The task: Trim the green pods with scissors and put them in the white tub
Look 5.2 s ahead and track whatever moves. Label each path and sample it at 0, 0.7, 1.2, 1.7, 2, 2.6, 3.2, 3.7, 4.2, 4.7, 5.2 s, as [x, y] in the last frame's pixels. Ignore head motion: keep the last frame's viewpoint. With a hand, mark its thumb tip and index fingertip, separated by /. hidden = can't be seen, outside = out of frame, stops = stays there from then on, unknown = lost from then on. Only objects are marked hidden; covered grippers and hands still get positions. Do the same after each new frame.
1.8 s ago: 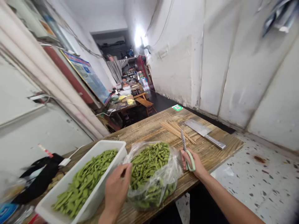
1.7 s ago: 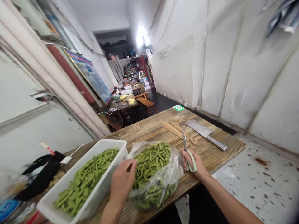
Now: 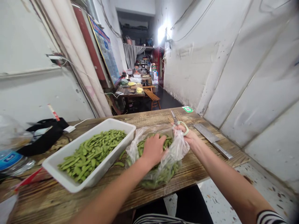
green-handled scissors: [178, 123] [181, 124] [184, 127] [189, 135] [190, 140] [198, 142] [192, 175] [187, 175] [187, 177] [181, 169] [180, 173]
clear plastic bag of green pods: [157, 156] [160, 157] [159, 156] [159, 162] [159, 162] [159, 162] [160, 161] [160, 163] stops
small bunch of green pods: hidden hidden hidden hidden hidden hidden hidden hidden [158, 161] [161, 154] [160, 156]
left hand: [168, 146]/[165, 140] [179, 150]/[177, 144] [182, 157]/[177, 147] [167, 154]/[169, 142] [156, 149]/[157, 141] [150, 157]/[154, 143] [160, 161]/[161, 156] [158, 164]/[160, 155] [164, 161]/[163, 159] [165, 154]/[166, 155] [165, 158]/[165, 162]
right hand: [172, 124]/[171, 125] [178, 132]/[177, 127] [181, 134]/[179, 131] [184, 141]/[182, 136] [185, 146]/[184, 141] [196, 147]/[195, 142] [205, 202]/[182, 177] [182, 176]/[180, 184] [181, 190]/[178, 173] [177, 179]/[177, 162] [177, 183]/[180, 180]

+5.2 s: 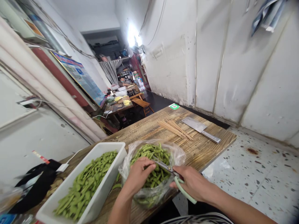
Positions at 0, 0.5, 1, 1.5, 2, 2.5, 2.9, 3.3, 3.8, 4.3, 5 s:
green-handled scissors: [174, 174] [176, 176] [173, 176] [172, 174] [173, 177] [172, 178] [171, 179] [171, 176] [169, 176] [171, 174] [168, 179]
small bunch of green pods: [150, 164] [152, 165] [150, 165] [139, 164] [145, 167] [147, 166] [147, 167] [144, 163] [149, 166] [101, 171] hidden
left hand: [155, 165]/[157, 168] [159, 164]/[157, 168] [155, 160]/[151, 159] [142, 159]/[141, 155] [150, 162]/[151, 165] [155, 162]/[153, 172] [154, 164]/[153, 174] [150, 158]/[150, 161] [154, 162]/[147, 168] [110, 163]/[107, 165] [143, 164]/[145, 167]
right hand: [172, 185]/[175, 181] [170, 184]/[178, 184] [168, 184]/[167, 182] [165, 180]/[168, 181] [170, 184]/[170, 184] [168, 194]/[169, 189] [166, 187]/[168, 188] [169, 181]/[167, 184] [166, 181]/[166, 187] [166, 178]/[166, 181] [163, 185]/[164, 187]

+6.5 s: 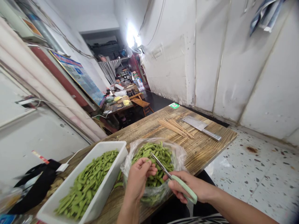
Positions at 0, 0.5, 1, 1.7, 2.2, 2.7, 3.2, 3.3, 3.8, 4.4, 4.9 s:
small bunch of green pods: hidden hidden [148, 153] [146, 163] [149, 164] [145, 160] [149, 160] [150, 160] [103, 163] hidden hidden
left hand: [154, 160]/[151, 163] [114, 160]/[109, 159] [148, 156]/[154, 156] [152, 160]/[152, 161] [154, 164]/[152, 165] [148, 157]/[143, 160] [152, 158]/[146, 164] [153, 158]/[147, 164] [113, 158]/[108, 157] [151, 156]/[153, 156] [155, 160]/[156, 164]
right hand: [167, 182]/[166, 185] [169, 177]/[168, 180] [172, 175]/[174, 181] [166, 178]/[167, 181] [163, 179]/[167, 181] [166, 180]/[163, 186] [164, 180]/[163, 184] [164, 179]/[163, 184] [170, 174]/[168, 181] [167, 177]/[168, 179] [166, 189]/[169, 184]

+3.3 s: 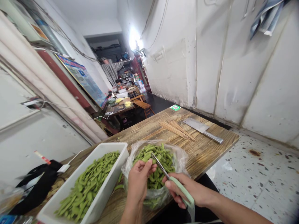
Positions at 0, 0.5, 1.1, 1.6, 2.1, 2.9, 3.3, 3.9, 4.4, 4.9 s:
green-handled scissors: [169, 177] [173, 174] [172, 174] [172, 177] [168, 178] [169, 175] [170, 175] [171, 177] [170, 177] [176, 169]
small bunch of green pods: [151, 162] [104, 165] hidden hidden hidden hidden hidden hidden hidden hidden
small bunch of green pods: hidden hidden [148, 160] [149, 164] [151, 162] [152, 163] [150, 163] [152, 166] [153, 167] hidden
left hand: [154, 160]/[148, 166] [114, 159]/[110, 159] [152, 158]/[155, 159] [156, 162]/[157, 166] [156, 163]/[153, 162] [156, 161]/[155, 162] [155, 162]/[155, 161] [157, 166]/[156, 172] [158, 166]/[159, 174] [122, 159]/[119, 154]
right hand: [165, 182]/[164, 186] [171, 176]/[169, 184] [169, 180]/[169, 182] [167, 192]/[170, 187] [162, 183]/[164, 186] [164, 180]/[169, 185] [167, 184]/[166, 183] [169, 187]/[168, 186] [166, 181]/[171, 189] [174, 171]/[178, 185]

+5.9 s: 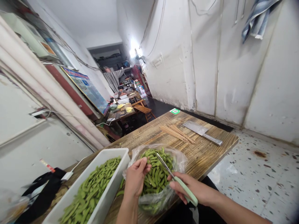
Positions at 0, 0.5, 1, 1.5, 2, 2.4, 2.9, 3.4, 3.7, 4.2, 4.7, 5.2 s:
green-handled scissors: [173, 176] [165, 178] [166, 180] [167, 178] [167, 179] [167, 179] [175, 171] [179, 176] [174, 178] [172, 181] [171, 180] [171, 179]
small bunch of green pods: [146, 163] [146, 168] [147, 168] [149, 166] [150, 167] [134, 170] hidden hidden hidden hidden hidden hidden
small bunch of green pods: hidden hidden hidden hidden hidden hidden hidden [155, 162] [152, 165] [150, 170] [149, 170] [150, 167]
left hand: [149, 158]/[149, 158] [152, 164]/[151, 166] [150, 166]/[148, 164] [152, 166]/[150, 166] [153, 165]/[150, 167] [135, 165]/[134, 168] [159, 165]/[161, 162] [158, 163]/[161, 164] [157, 164]/[157, 162] [156, 167]/[157, 168] [156, 166]/[156, 170] [152, 164]/[152, 166]
right hand: [169, 182]/[168, 184] [161, 194]/[167, 189] [164, 188]/[164, 189] [164, 187]/[163, 186] [164, 188]/[163, 188] [163, 186]/[165, 187] [171, 173]/[173, 182] [175, 178]/[176, 184] [171, 187]/[169, 185] [169, 196]/[169, 188] [168, 191]/[167, 189] [168, 185]/[167, 188]

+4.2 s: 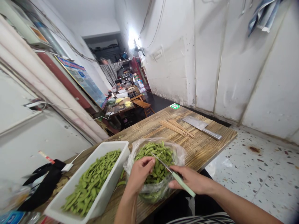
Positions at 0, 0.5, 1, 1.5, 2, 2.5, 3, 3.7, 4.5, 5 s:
green-handled scissors: [172, 172] [171, 172] [171, 170] [172, 171] [171, 171] [173, 172] [172, 172] [173, 171] [180, 173] [180, 173]
small bunch of green pods: [150, 162] [150, 162] [151, 159] [153, 161] [153, 162] [152, 160] [154, 164] [114, 163] hidden hidden
left hand: [156, 159]/[157, 160] [156, 159]/[156, 163] [153, 156]/[152, 158] [156, 158]/[155, 159] [156, 158]/[154, 158] [153, 157]/[154, 153] [158, 160]/[159, 164] [122, 162]/[120, 159] [158, 170]/[161, 166] [160, 161]/[159, 158]
right hand: [169, 186]/[169, 179] [168, 181]/[167, 180] [169, 176]/[167, 179] [168, 177]/[168, 180] [168, 177]/[168, 179] [170, 183]/[166, 177] [168, 188]/[167, 178] [172, 177]/[170, 178] [176, 179]/[174, 178] [175, 186]/[172, 173]

